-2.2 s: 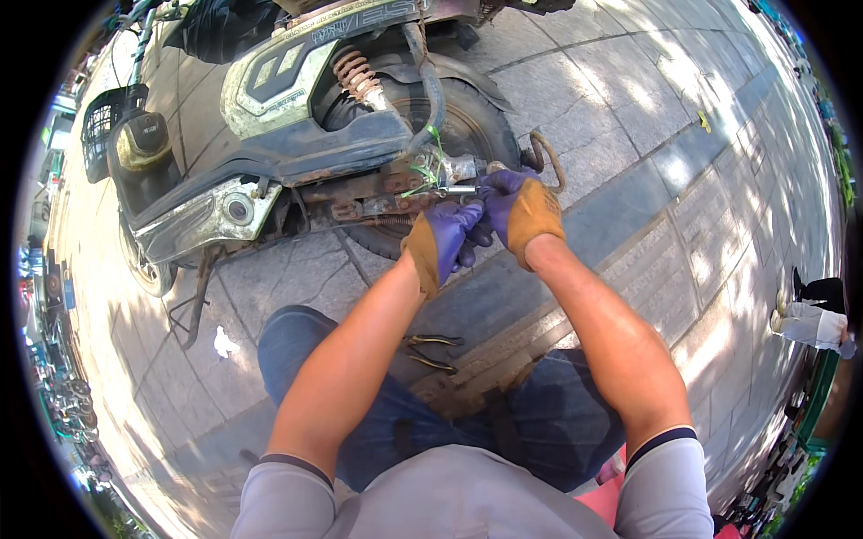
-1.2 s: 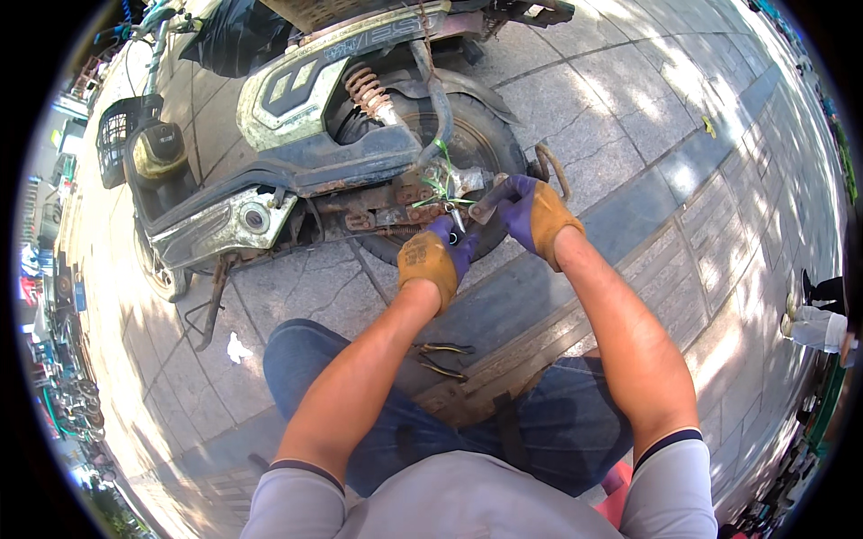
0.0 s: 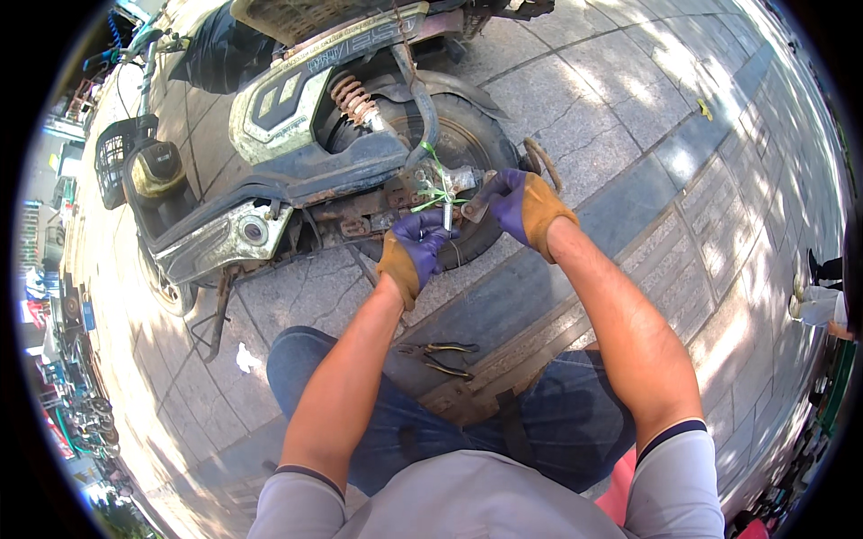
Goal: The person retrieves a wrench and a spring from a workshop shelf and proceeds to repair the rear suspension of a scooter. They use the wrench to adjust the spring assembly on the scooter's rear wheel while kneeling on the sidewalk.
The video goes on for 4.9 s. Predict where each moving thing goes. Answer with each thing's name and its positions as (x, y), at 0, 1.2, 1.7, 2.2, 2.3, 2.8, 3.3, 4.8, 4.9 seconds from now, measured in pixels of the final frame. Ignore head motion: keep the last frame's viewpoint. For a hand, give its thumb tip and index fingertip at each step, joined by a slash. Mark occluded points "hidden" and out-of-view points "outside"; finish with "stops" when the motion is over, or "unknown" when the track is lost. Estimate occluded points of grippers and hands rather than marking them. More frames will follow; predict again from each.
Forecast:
silver tension spring: (448, 214) (443, 203) (456, 210) (440, 206) (432, 207) (476, 232) (476, 211) (458, 203) (457, 204)
left hand: (447, 232)/(450, 219) (446, 217)/(441, 214) (446, 219)/(449, 218) (433, 220)/(436, 214) (427, 221)/(430, 213) (452, 240)/(458, 227) (458, 236)/(462, 230) (469, 234)/(475, 230) (469, 229)/(476, 231)
right hand: (502, 198)/(490, 201) (498, 207)/(503, 206) (500, 207)/(494, 201) (499, 205)/(483, 189) (500, 204)/(484, 189) (484, 198)/(493, 199) (488, 199)/(497, 200) (477, 210)/(484, 207) (478, 214)/(484, 209)

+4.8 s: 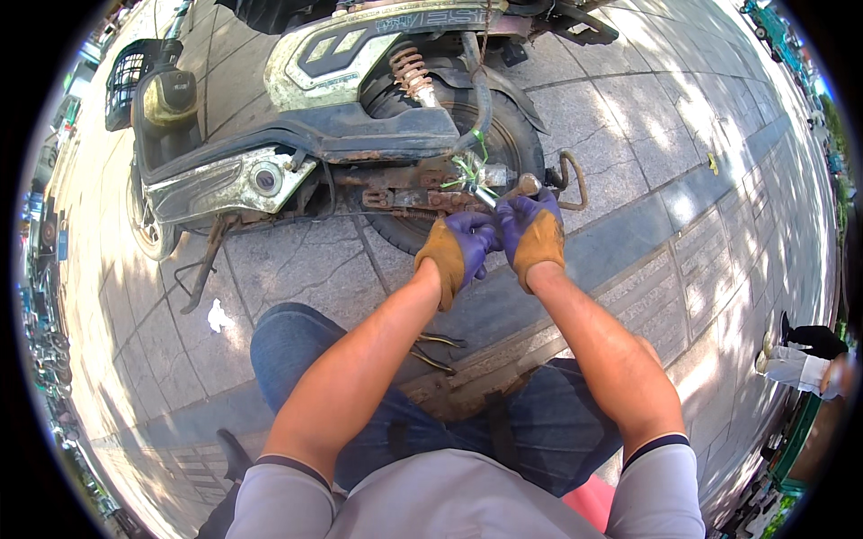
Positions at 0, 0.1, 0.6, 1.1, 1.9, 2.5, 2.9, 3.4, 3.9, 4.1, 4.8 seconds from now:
left hand: (494, 228)/(497, 226) (494, 223)/(497, 227) (490, 202)/(489, 217) (476, 211)/(462, 217) (496, 206)/(498, 222) (493, 205)/(490, 212) (465, 221)/(478, 194) (466, 214)/(473, 204) (457, 219)/(463, 212) (461, 218)/(464, 214) (471, 207)/(471, 204)
right hand: (503, 207)/(509, 206) (503, 211)/(507, 208) (500, 219)/(503, 210) (518, 216)/(511, 208) (527, 211)/(513, 203) (515, 207)/(515, 203) (515, 201)/(515, 200) (542, 193)/(541, 174) (539, 193)/(534, 188) (531, 191)/(532, 186) (536, 194)/(533, 181)

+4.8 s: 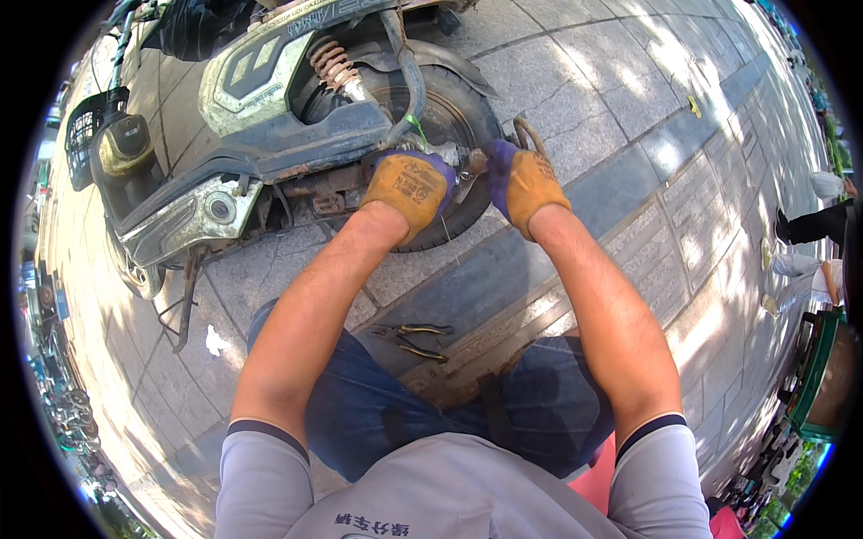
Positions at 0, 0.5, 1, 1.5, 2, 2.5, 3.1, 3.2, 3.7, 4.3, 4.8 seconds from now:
pliers with black and yellow handles: (409, 337) (409, 337) (409, 337) (409, 337) (409, 337) (409, 337) (409, 337) (409, 337) (413, 336) (404, 351) (532, 201)
rusty scooter kickstand: (525, 144) (525, 144) (525, 147) (525, 146) (521, 144) (522, 141) (524, 148) (524, 149) (520, 174) stops
left hand: (424, 195)/(425, 192) (419, 199)/(434, 184) (434, 193)/(438, 186) (444, 186)/(445, 182) (423, 197)/(437, 180) (429, 203)/(435, 197) (416, 174)/(410, 159) (393, 162)/(389, 159) (327, 129)/(334, 133) (325, 116)/(329, 118) (316, 113)/(322, 116)
right hand: (492, 169)/(489, 155) (494, 170)/(486, 157) (493, 172)/(487, 164) (491, 173)/(484, 163) (489, 170)/(484, 160) (482, 164)/(484, 170) (484, 152)/(494, 162) (462, 197)/(475, 200) (437, 349)/(439, 343) (415, 366)/(420, 370) (512, 267)/(519, 264)

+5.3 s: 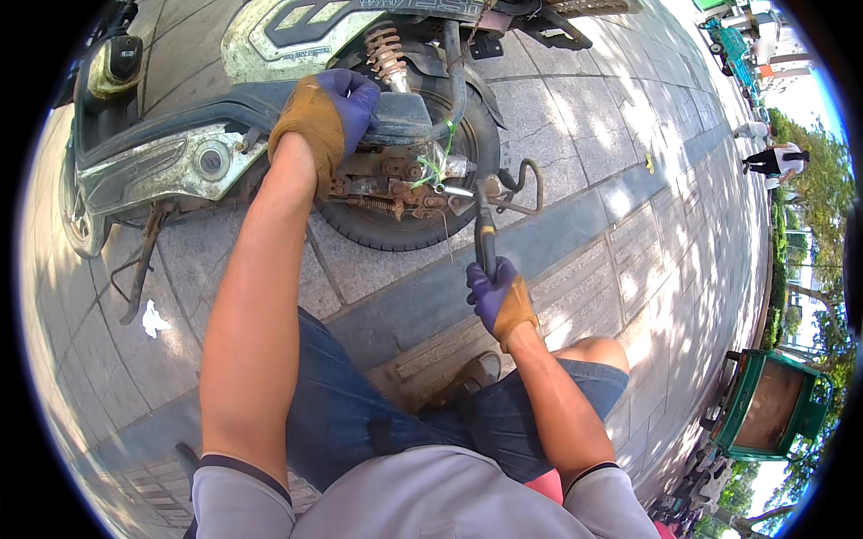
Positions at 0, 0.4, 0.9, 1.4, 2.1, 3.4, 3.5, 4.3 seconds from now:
pliers with black and yellow handles: (485, 232) (483, 232) (485, 238) (500, 225) (488, 227) (694, 210) (688, 207) (567, 213)
small silver tension spring: hidden hidden hidden hidden hidden (479, 294) (475, 296) (403, 316)
left hand: (372, 91)/(367, 97) (374, 86)/(368, 93) (366, 90)/(362, 94) (372, 88)/(369, 95) (370, 93)/(365, 99) (462, 302)/(469, 291) (451, 312)/(458, 303) (468, 243)/(460, 226)
right hand: (492, 264)/(496, 269) (486, 264)/(494, 273) (480, 266)/(487, 276) (493, 257)/(494, 263) (481, 260)/(467, 272) (653, 226)/(628, 194) (644, 226)/(621, 196) (540, 245)/(529, 244)

